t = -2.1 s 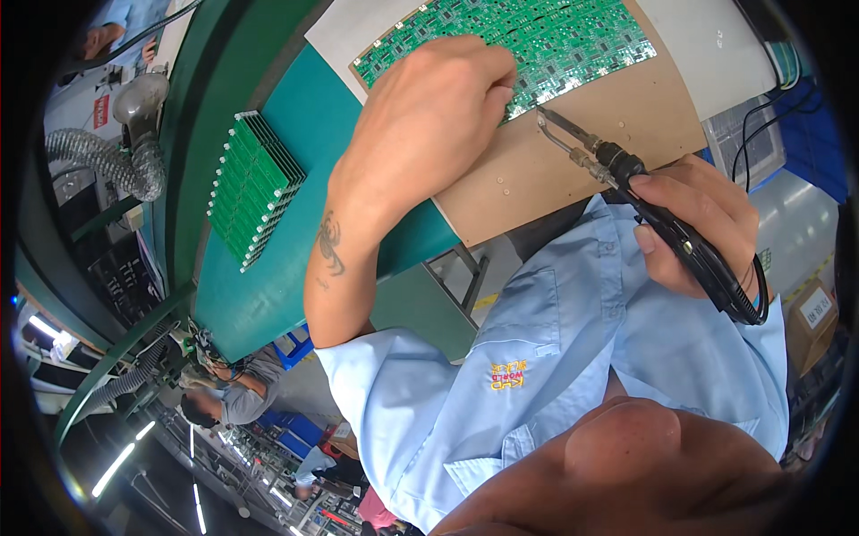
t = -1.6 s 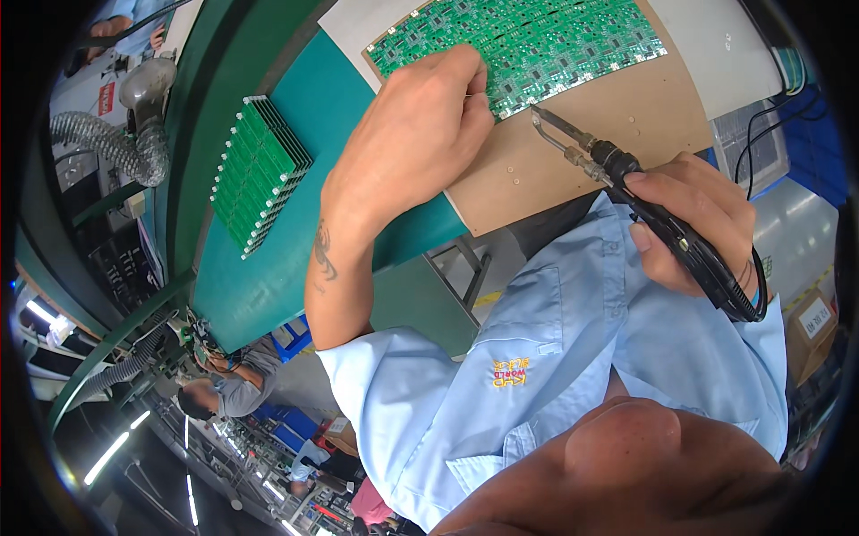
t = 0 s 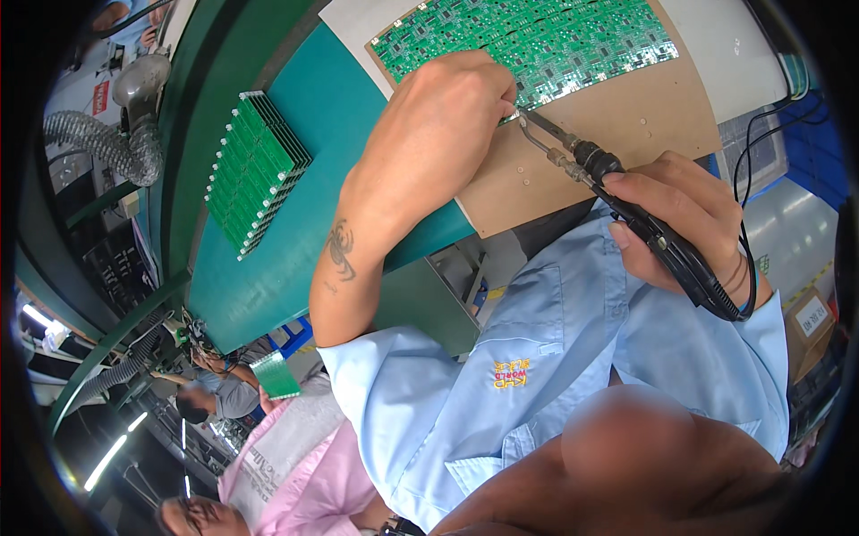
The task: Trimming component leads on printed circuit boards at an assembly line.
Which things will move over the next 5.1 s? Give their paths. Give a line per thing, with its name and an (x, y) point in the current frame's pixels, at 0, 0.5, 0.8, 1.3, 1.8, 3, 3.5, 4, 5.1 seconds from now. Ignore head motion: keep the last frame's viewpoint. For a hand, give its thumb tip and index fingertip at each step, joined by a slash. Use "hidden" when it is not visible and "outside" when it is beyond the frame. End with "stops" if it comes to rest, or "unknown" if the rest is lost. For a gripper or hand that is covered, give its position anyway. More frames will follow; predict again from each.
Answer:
black soldering iron: hidden hidden (645, 213) (789, 92) (731, 108) (749, 150) (707, 198) (720, 196) (748, 225)
thin piece of solder wire: (510, 118) (509, 118) (515, 111) hidden hidden hidden (664, 241) (663, 239) (566, 205)
left hand: (496, 107)/(488, 111) (488, 110)/(488, 105) (494, 103)/(493, 100) (492, 116)/(490, 114) (407, 153)/(402, 147) (479, 206)/(478, 209) (659, 247)/(660, 250) (651, 254)/(652, 251) (560, 218)/(562, 212)

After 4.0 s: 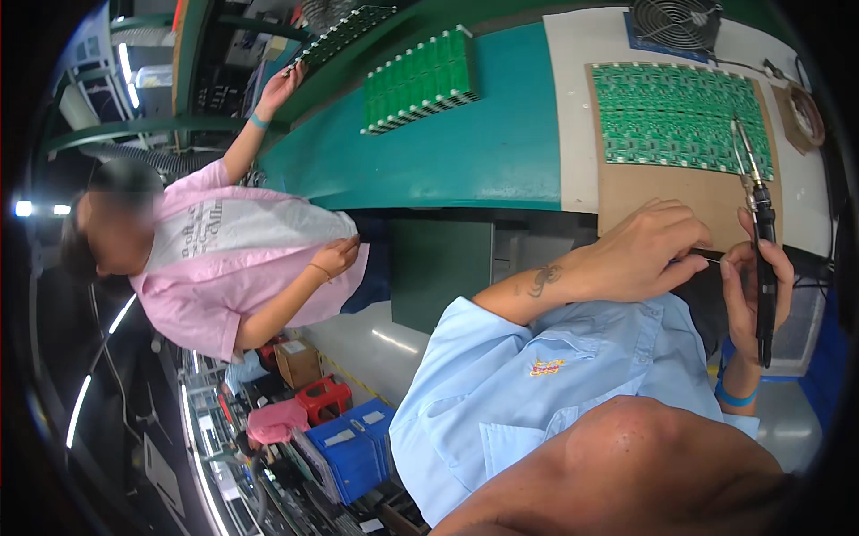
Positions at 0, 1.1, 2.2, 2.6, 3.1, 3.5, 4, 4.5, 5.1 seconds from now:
black soldering iron: (764, 241) (783, 263) (698, 272) (692, 271) (688, 268) (687, 267) (689, 265) (687, 269) (693, 273)
thin piece of solder wire: (711, 260) (649, 182) (611, 140) (617, 142) (618, 144) (618, 144) (626, 154) (626, 156) (608, 135)
left hand: (698, 267)/(702, 258) (640, 191)/(645, 185) (615, 147)/(618, 145) (618, 147)/(619, 144) (619, 149)/(619, 144) (619, 150)/(621, 143) (617, 153)/(624, 147) (616, 154)/(621, 148) (600, 140)/(604, 134)
right hand: (729, 273)/(760, 243) (754, 286)/(781, 249) (676, 281)/(687, 250) (668, 279)/(679, 246) (664, 276)/(676, 243) (664, 273)/(677, 241) (665, 271)/(678, 238) (664, 277)/(678, 244) (671, 285)/(685, 247)

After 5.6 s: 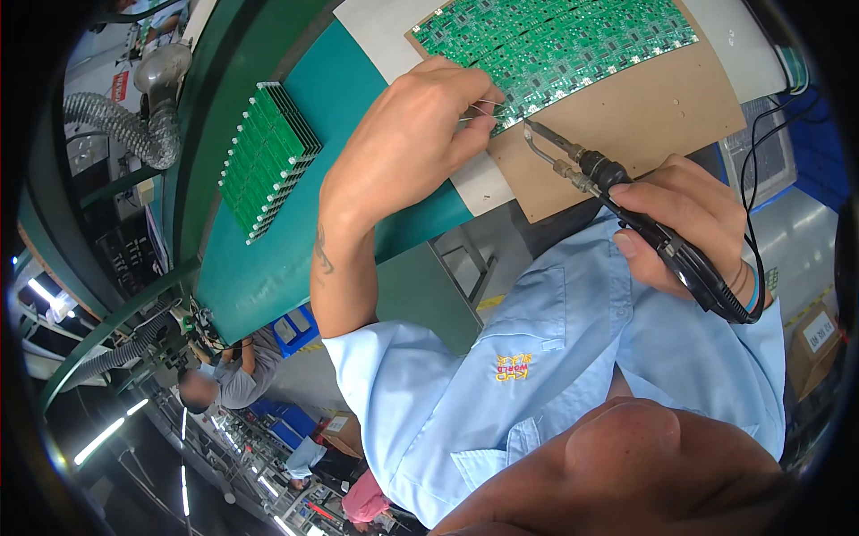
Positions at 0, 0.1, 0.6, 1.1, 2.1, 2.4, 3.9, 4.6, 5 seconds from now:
black soldering iron: (642, 214) (636, 214) (629, 212) (624, 208) (625, 214) (625, 217) (769, 127) hidden hidden
thin piece of solder wire: (481, 110) (481, 109) (484, 111) (490, 110) (498, 114) hidden (481, 120) (398, 151) (387, 138)
right hand: (619, 234)/(615, 194) (614, 234)/(610, 195) (606, 230)/(601, 191) (602, 229)/(596, 188) unknown

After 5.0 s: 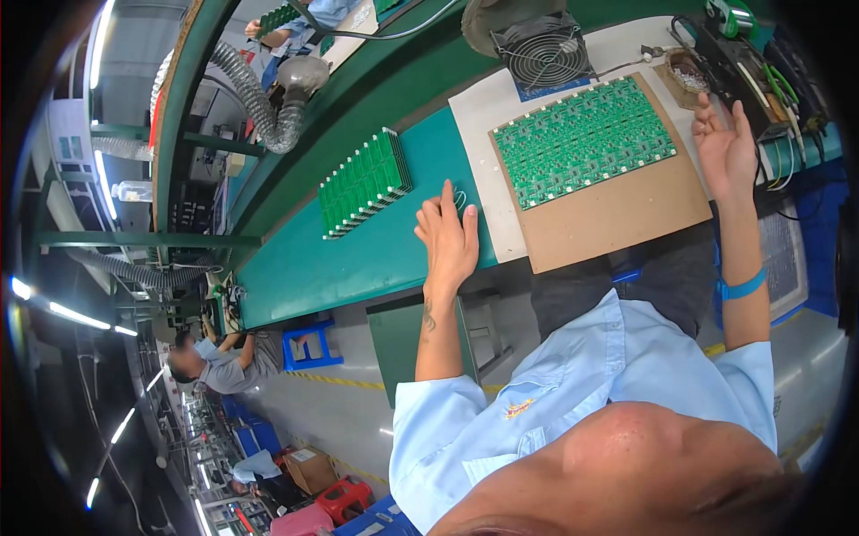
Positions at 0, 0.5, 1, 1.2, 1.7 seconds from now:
left hand: (470, 213)/(452, 190) (471, 208)/(444, 185) (373, 115)/(386, 114) (325, 92)/(365, 80) (307, 77)/(347, 78)
right hand: (729, 101)/(709, 91) (701, 135)/(683, 125) (692, 148)/(685, 155) (698, 144)/(691, 155) (712, 161)/(706, 172)

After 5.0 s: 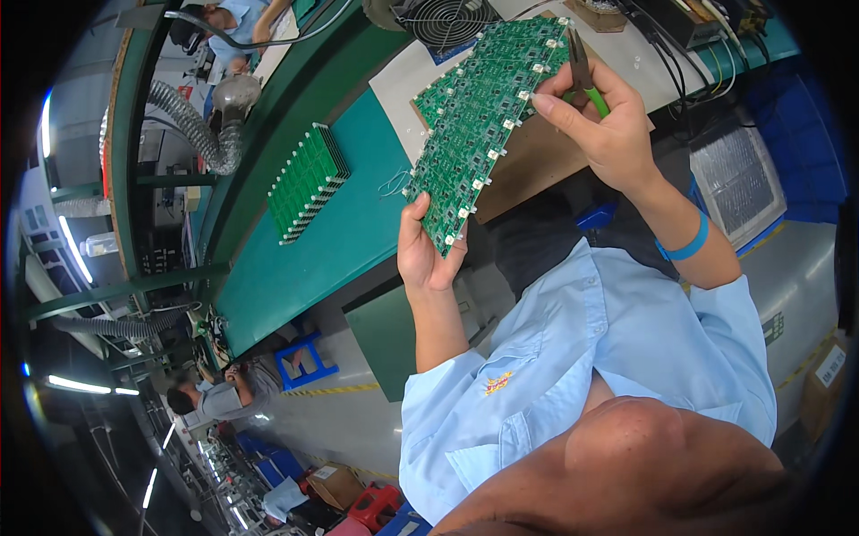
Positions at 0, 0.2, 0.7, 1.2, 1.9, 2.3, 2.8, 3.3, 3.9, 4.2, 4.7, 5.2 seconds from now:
green circuit board panel with white connectors: (483, 121) (484, 120) (483, 121) (482, 120) (480, 121) (480, 122) (478, 119) (370, 89) (415, 166) (430, 165) (441, 161) (435, 159)
green-handled pliers: (582, 78) (588, 74) (590, 68) (586, 69) (574, 79) (572, 80) (571, 81) (523, 53) (446, 176) (548, 101) (593, 93) (585, 92)
right hand: (540, 105)/(548, 92) (545, 98)/(552, 88) (553, 86)/(555, 78) (550, 87)/(550, 76) (535, 109)/(541, 96) (532, 112)/(539, 97) (530, 118)/(539, 95) (482, 133)/(482, 81) (478, 202)/(446, 182) (527, 156)/(503, 110) (565, 125)/(560, 102) (558, 124)/(558, 104)

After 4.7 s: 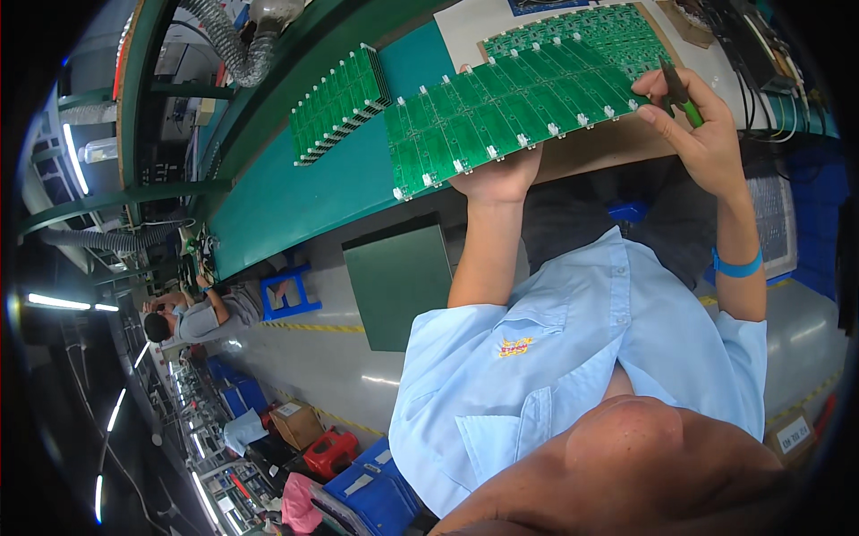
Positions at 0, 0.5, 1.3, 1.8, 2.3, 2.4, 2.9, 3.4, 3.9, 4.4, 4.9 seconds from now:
green circuit board panel with white connectors: (507, 110) (502, 106) (503, 106) (504, 108) (506, 107) (506, 107) (504, 108) (505, 109) (503, 110) (501, 121) (487, 159)
green-handled pliers: (678, 94) (671, 90) (670, 82) (670, 84) (670, 85) (670, 85) (669, 87) (668, 88) (680, 92) (610, 152) (694, 98)
left hand: (432, 118)/(455, 75) (431, 116)/(454, 75) (439, 117)/(459, 80) (436, 121)/(458, 80) (434, 121)/(458, 79) (435, 121)/(459, 79) (436, 117)/(456, 86) (435, 123)/(458, 78) (432, 125)/(451, 85) (462, 126)/(468, 76) (427, 168)/(444, 112)

